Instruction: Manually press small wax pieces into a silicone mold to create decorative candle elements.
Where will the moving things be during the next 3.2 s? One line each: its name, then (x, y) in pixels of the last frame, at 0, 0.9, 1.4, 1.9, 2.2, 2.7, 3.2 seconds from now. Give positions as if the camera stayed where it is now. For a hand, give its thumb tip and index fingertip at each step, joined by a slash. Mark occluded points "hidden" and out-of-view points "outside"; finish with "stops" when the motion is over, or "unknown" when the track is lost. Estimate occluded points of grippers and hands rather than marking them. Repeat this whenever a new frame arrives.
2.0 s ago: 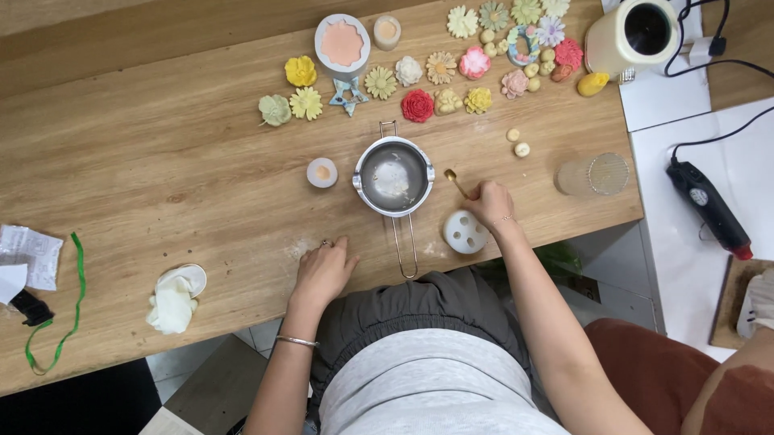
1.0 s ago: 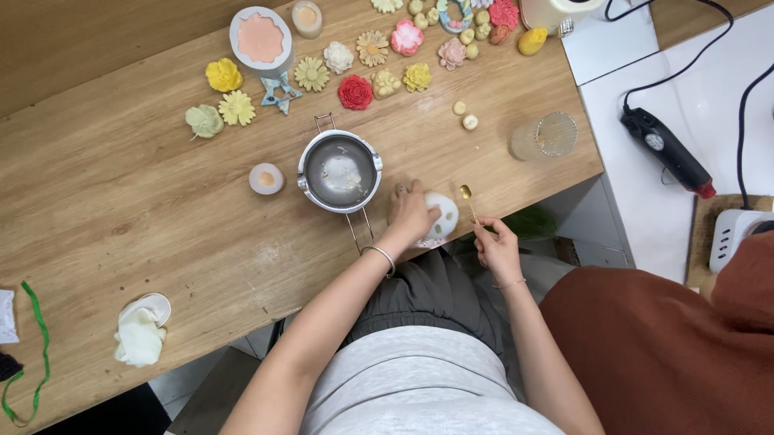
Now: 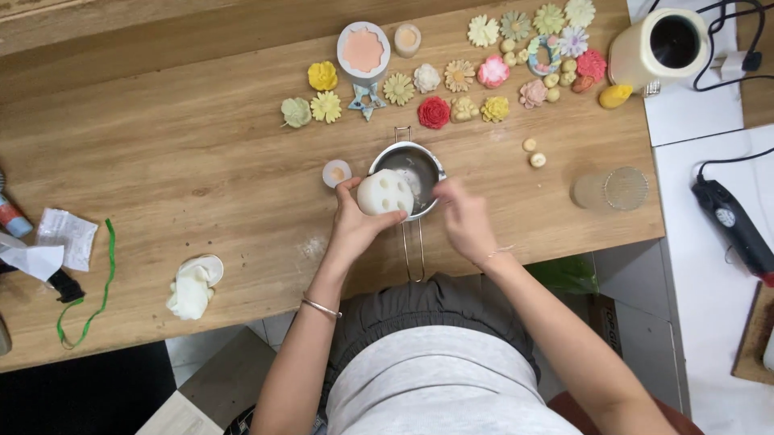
round white silicone mold with four cavities: (386, 196) (383, 202) (390, 194) (391, 199) (383, 193) (378, 195) (373, 205)
small gold spoon: (493, 183) (426, 187) (426, 182) (428, 180) (414, 207) (428, 208) (482, 191)
left hand: (403, 214)/(356, 179) (382, 204)/(374, 190) (386, 205)/(372, 189) (393, 215)/(374, 194) (384, 207)/(365, 191) (376, 205)/(362, 195) (362, 221)/(365, 205)
right hand: (448, 198)/(436, 190) (437, 193)/(430, 189) (434, 203)/(428, 213) (437, 197)/(436, 207) (431, 220)/(428, 225) (441, 226)/(440, 232) (485, 204)/(492, 198)

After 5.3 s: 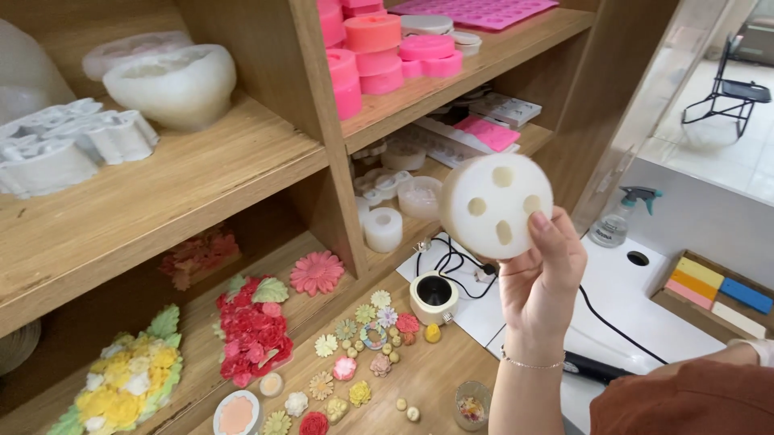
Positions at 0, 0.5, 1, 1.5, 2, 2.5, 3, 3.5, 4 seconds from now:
round white silicone mold with four cavities: (498, 205) (395, 162) hidden hidden hidden hidden hidden hidden hidden
right hand: (543, 218)/(532, 211) (423, 149)/(427, 135) (372, 173)/(391, 170) outside outside outside outside outside outside

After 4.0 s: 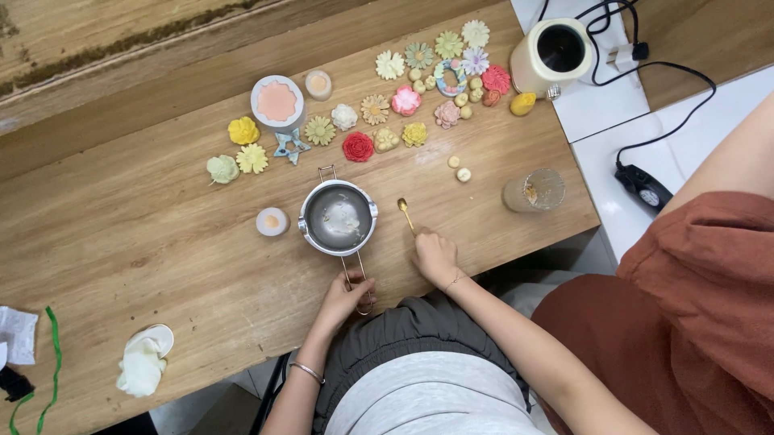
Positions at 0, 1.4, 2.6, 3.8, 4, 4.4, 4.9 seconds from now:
small gold spoon: (411, 226) (486, 207) stops
steel melting pot with wire handle: (337, 217) (325, 230) (342, 230) (352, 236) (355, 237) stops
left hand: (371, 280)/(360, 272) (334, 294)/(324, 309) (343, 294)/(331, 308) (348, 299)/(336, 312) (351, 298)/(338, 312) stops
right hand: (420, 251)/(426, 245) (478, 223)/(493, 212) (464, 192)/(470, 191) (437, 256)/(446, 251) (439, 255)/(447, 251) (448, 253)/(453, 248) (442, 255)/(446, 251)

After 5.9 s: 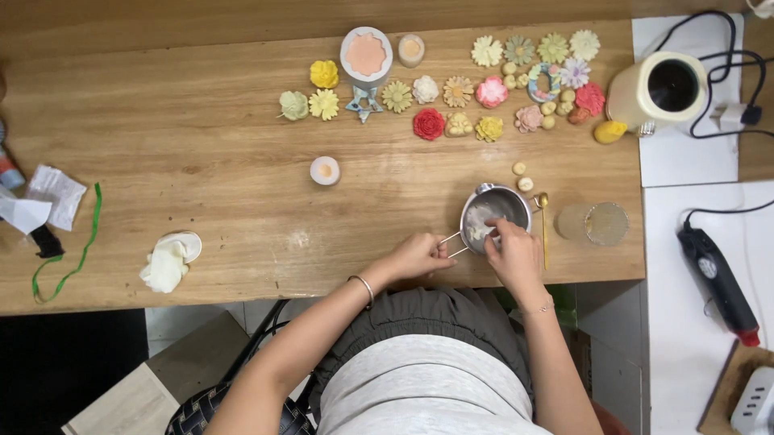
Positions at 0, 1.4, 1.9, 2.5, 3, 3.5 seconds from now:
steel melting pot with wire handle: (496, 220) (511, 211) (509, 212) (498, 210) (505, 216) (502, 207)
small pale lavender mold with peach wax: (324, 170) (404, 164) (452, 157) stops
small translucent cup mold with peach wax: (411, 50) (411, 50) (411, 50) (414, 110) (417, 163) (412, 155)
left hand: (454, 262)/(439, 261) (411, 179)/(405, 147) (450, 154)/(459, 117) (433, 71)/(431, 53) (418, 178)/(417, 149) (365, 74)/(359, 66)
right hand: (488, 237)/(489, 224) (496, 231)/(495, 233) (502, 230)/(504, 227) (520, 237)/(520, 232) (509, 223)/(510, 220) (504, 220)/(513, 231)

